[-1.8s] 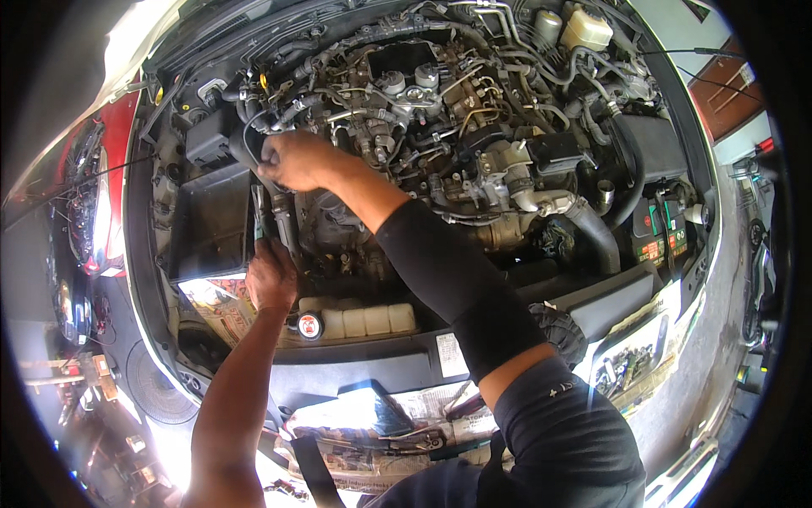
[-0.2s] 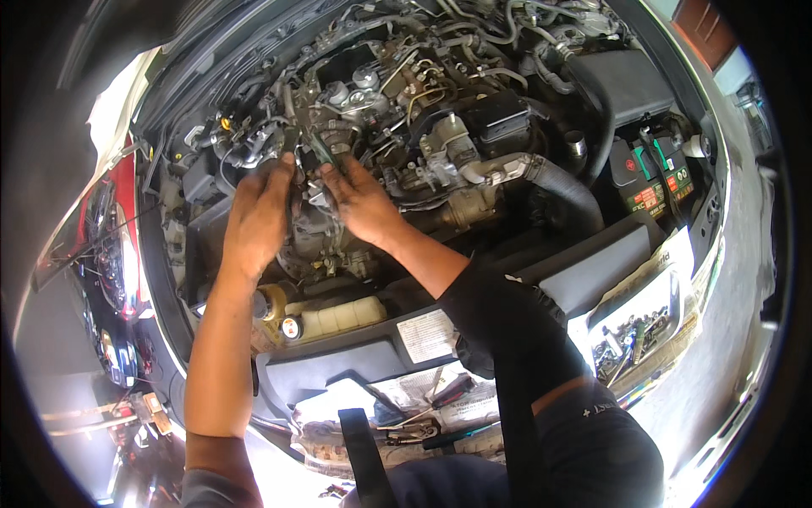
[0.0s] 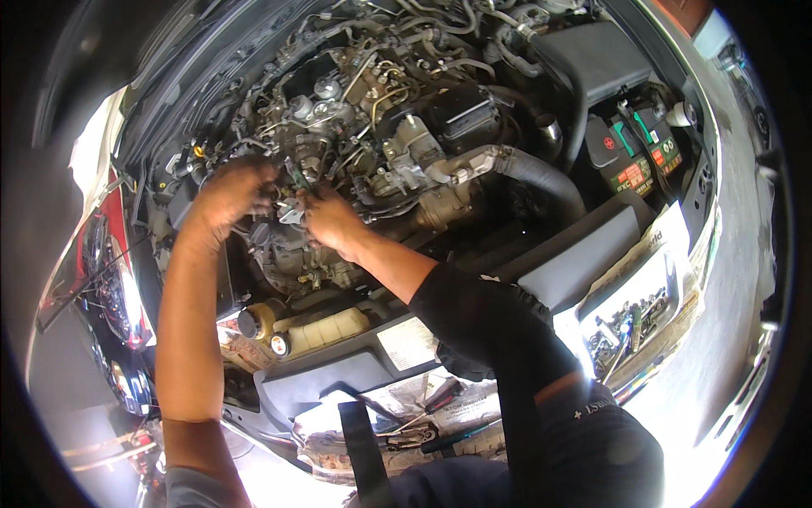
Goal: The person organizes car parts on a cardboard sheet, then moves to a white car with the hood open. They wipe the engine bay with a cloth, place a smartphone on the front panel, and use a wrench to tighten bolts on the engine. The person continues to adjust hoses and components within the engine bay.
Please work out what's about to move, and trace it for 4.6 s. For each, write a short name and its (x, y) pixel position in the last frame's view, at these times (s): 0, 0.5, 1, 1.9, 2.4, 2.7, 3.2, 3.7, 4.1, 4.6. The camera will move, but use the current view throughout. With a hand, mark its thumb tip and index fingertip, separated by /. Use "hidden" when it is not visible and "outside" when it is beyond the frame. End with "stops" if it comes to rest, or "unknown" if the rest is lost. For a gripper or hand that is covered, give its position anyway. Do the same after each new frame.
green-handled pliers: (298, 178) (305, 165) (322, 167) (331, 167) (337, 157) (341, 157) (353, 115) (345, 111) (344, 111) (332, 134)
left hand: (270, 167)/(277, 174) (277, 123)/(287, 130) (308, 110)/(306, 123) (349, 109)/(335, 108) (346, 97)/(337, 110) (299, 118)/(295, 113) (297, 147)/(287, 127) (301, 141)/(294, 124) (300, 142)/(293, 126) (288, 140)/(290, 129)
right hand: (298, 203)/(295, 195) (310, 187)/(306, 191) (315, 184)/(317, 187) (343, 175)/(333, 170) (348, 166)/(344, 165) (346, 166)/(343, 170) (359, 141)/(356, 125) (346, 136)/(342, 124) (347, 135)/(341, 128) (346, 146)/(346, 146)

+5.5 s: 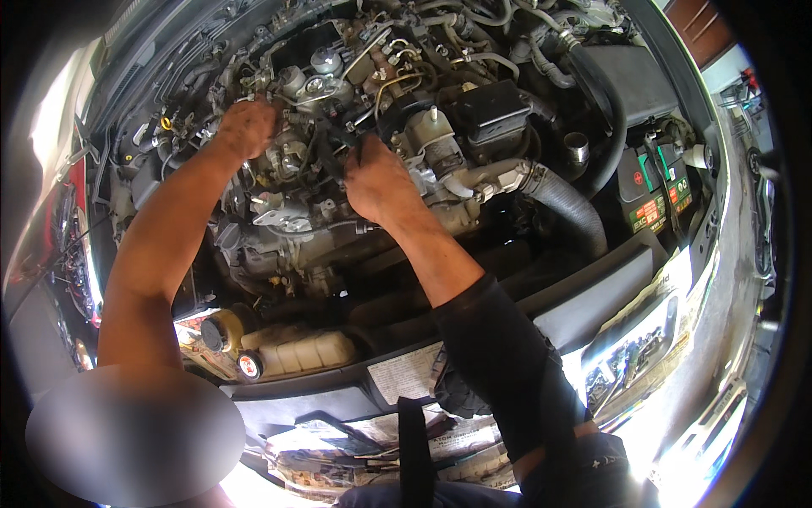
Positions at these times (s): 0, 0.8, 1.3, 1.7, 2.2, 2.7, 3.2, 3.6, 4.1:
thick black rubber hose: hidden hidden hidden (197, 216) (177, 196) hidden hidden hidden hidden
left hand: (272, 138)/(272, 111) (271, 129)/(272, 111) (261, 134)/(266, 110) (227, 171)/(227, 138) (167, 112)/(154, 130) (301, 120)/(279, 117) (275, 133)/(274, 127) (286, 123)/(274, 122) (295, 122)/(276, 128)

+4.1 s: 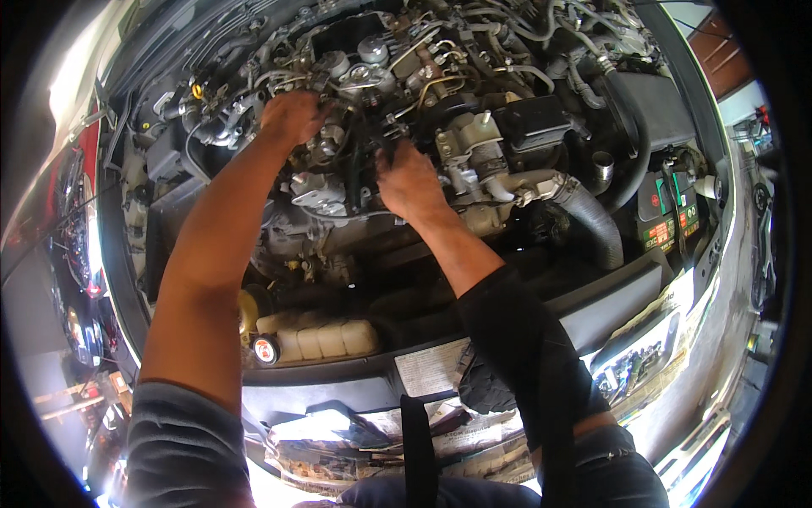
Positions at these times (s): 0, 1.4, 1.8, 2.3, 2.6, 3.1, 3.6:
green-handled pliers: (365, 146) (471, 414) (426, 419) (477, 418) hidden hidden hidden
left hand: (332, 107)/(310, 111) (334, 107)/(326, 95) (336, 108)/(324, 103) (329, 110)/(320, 108) (335, 105)/(316, 108) (333, 103)/(308, 106) (332, 102)/(307, 104)
right hand: (382, 154)/(397, 152) (460, 453)/(444, 430) (440, 439)/(429, 418) (393, 138)/(403, 128) (386, 142)/(396, 133) (379, 141)/(389, 140) (379, 142)/(388, 141)

